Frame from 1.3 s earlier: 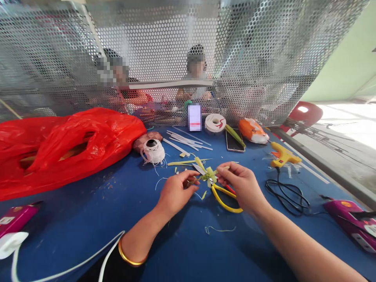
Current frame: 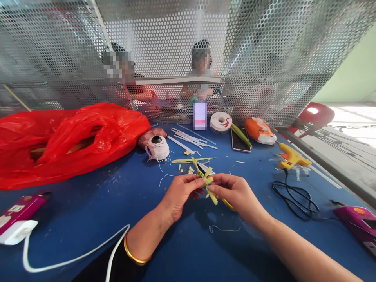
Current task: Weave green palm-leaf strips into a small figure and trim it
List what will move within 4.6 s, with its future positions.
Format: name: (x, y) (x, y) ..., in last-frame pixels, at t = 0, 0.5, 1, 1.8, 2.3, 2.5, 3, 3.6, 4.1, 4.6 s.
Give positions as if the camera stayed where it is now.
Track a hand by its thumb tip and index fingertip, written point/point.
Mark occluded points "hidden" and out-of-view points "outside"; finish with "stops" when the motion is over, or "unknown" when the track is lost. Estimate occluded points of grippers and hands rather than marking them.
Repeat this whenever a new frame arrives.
woven green palm-leaf figure: (206, 183) (207, 181) (207, 185) (202, 181) (192, 172) (190, 171) (179, 167) (168, 163) (180, 171) (179, 171)
scissors with yellow and red handles: (213, 177) (213, 177) (213, 177) (213, 177) (219, 181) (219, 181) (226, 176) (207, 185) (204, 194) (203, 194)
left hand: (208, 179)/(209, 183) (206, 175)/(204, 180) (204, 173)/(204, 178) (205, 175)/(203, 181) (197, 171)/(195, 172) (195, 170)/(193, 171) (187, 165)/(183, 164) (177, 159)/(173, 160) (189, 169)/(185, 170) (191, 169)/(186, 168)
right hand: (206, 189)/(205, 183) (205, 190)/(208, 188) (205, 191)/(210, 192) (205, 192)/(209, 192) (226, 186)/(224, 182) (234, 192)/(224, 178) (234, 185)/(225, 172) (212, 194)/(209, 185) (200, 204)/(204, 191) (199, 201)/(202, 192)

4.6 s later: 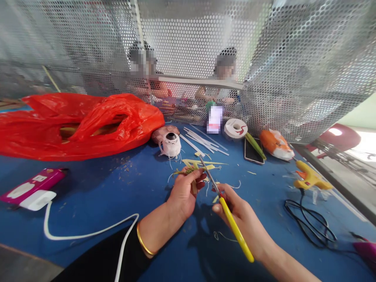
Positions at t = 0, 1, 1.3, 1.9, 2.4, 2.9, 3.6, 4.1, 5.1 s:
woven green palm-leaf figure: (192, 169) (187, 158) stops
scissors with yellow and red handles: (220, 196) (237, 191) (235, 194) (234, 196) (234, 197) (233, 198) stops
left hand: (204, 169)/(199, 168) (196, 156)/(194, 158) stops
right hand: (210, 203)/(212, 195) (231, 203)/(226, 185) (229, 206)/(223, 186) (227, 207)/(221, 188) (226, 209)/(219, 190) (226, 209)/(219, 190) (224, 216)/(218, 201) (225, 210)/(222, 207) (221, 212)/(220, 203)

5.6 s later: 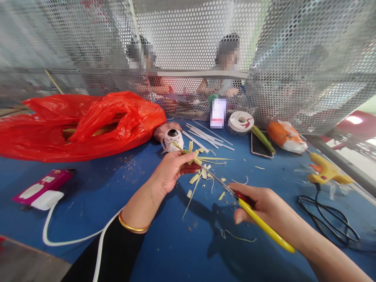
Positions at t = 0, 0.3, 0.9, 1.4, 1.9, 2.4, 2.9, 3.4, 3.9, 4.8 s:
woven green palm-leaf figure: (189, 154) (189, 154) (190, 154) (186, 152) (199, 164) (219, 182) (218, 179) (222, 181) (230, 191) (229, 174)
scissors with yellow and red handles: (237, 197) (238, 198) (238, 197) (239, 185) (235, 184) (242, 181) stops
left hand: (197, 155)/(198, 157) (197, 154)/(198, 157) (197, 155)/(197, 157) (189, 148)/(189, 149) (201, 158)/(203, 160) (225, 179)/(220, 178) (218, 175)/(215, 175) (229, 180)/(222, 179) (237, 194)/(230, 188) (215, 173)/(215, 163)
right hand: (228, 212)/(225, 198) (232, 208)/(224, 199) (235, 206)/(228, 203) (234, 195)/(234, 181) (241, 193)/(244, 186) (225, 187)/(225, 186) (229, 184)/(229, 181) (228, 185)/(229, 181) (229, 182)/(229, 183) (248, 178)/(243, 176)

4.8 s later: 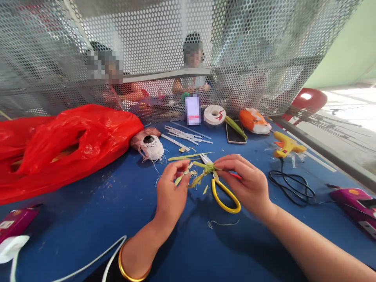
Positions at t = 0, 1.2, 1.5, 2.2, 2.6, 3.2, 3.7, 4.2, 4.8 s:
woven green palm-leaf figure: (204, 170) (197, 172) (193, 170) (194, 174) (196, 181) stops
scissors with yellow and red handles: (216, 176) (216, 176) (216, 176) (225, 172) (226, 173) (225, 182) stops
left hand: (193, 172)/(191, 162) (201, 175)/(198, 174) (194, 169)/(195, 174) (196, 170)/(197, 174) (197, 173)/(203, 174) (197, 175)/(203, 177) (198, 174)/(204, 175) stops
right hand: (219, 170)/(214, 170) (206, 181)/(210, 188) (221, 183)/(224, 182) (237, 180)/(224, 168) (226, 185)/(218, 168) (226, 197)/(214, 179) (224, 199)/(208, 180) stops

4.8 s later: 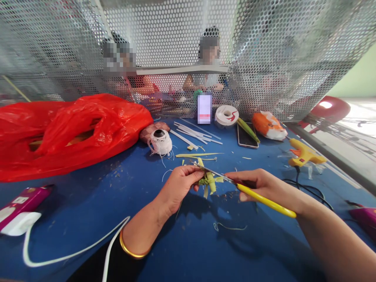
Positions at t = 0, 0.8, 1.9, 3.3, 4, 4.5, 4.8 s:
woven green palm-leaf figure: (207, 179) (208, 178) (212, 184) (205, 173) (183, 156) stops
scissors with yellow and red handles: (236, 183) (234, 175) (226, 170) (228, 170) (224, 178) (223, 180) (222, 181)
left hand: (208, 172)/(213, 173) (208, 171)/(211, 174) (214, 171)/(212, 174) (212, 172)/(208, 170) (191, 156)/(189, 156) stops
right hand: (236, 199)/(218, 179) (231, 187)/(219, 172) (217, 185)/(217, 170) (216, 180)/(219, 165) (219, 189)/(215, 169) (217, 191)/(212, 170) (217, 191)/(211, 172)

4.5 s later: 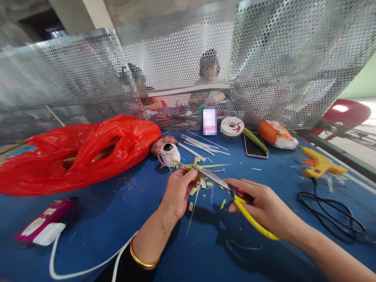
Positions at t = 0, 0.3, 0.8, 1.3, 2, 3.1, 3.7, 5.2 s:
woven green palm-leaf figure: (192, 168) (191, 169) (190, 168) (191, 169) (215, 187) (224, 199) (224, 199) (201, 177)
scissors with yellow and red handles: (233, 193) (232, 193) (232, 194) (232, 195) (233, 185) (242, 177) (240, 182) (228, 197)
left hand: (199, 169)/(198, 169) (199, 170)/(197, 170) (199, 170)/(197, 170) (200, 170)/(198, 170) (225, 190)/(217, 185) (227, 194)/(223, 194) (228, 196)/(223, 193) (205, 173)/(204, 172)
right hand: (227, 204)/(221, 182) (227, 204)/(220, 184) (227, 204)/(221, 187) (226, 204)/(220, 189) (222, 201)/(221, 180) (231, 192)/(229, 175) (226, 197)/(228, 179) (217, 209)/(220, 195)

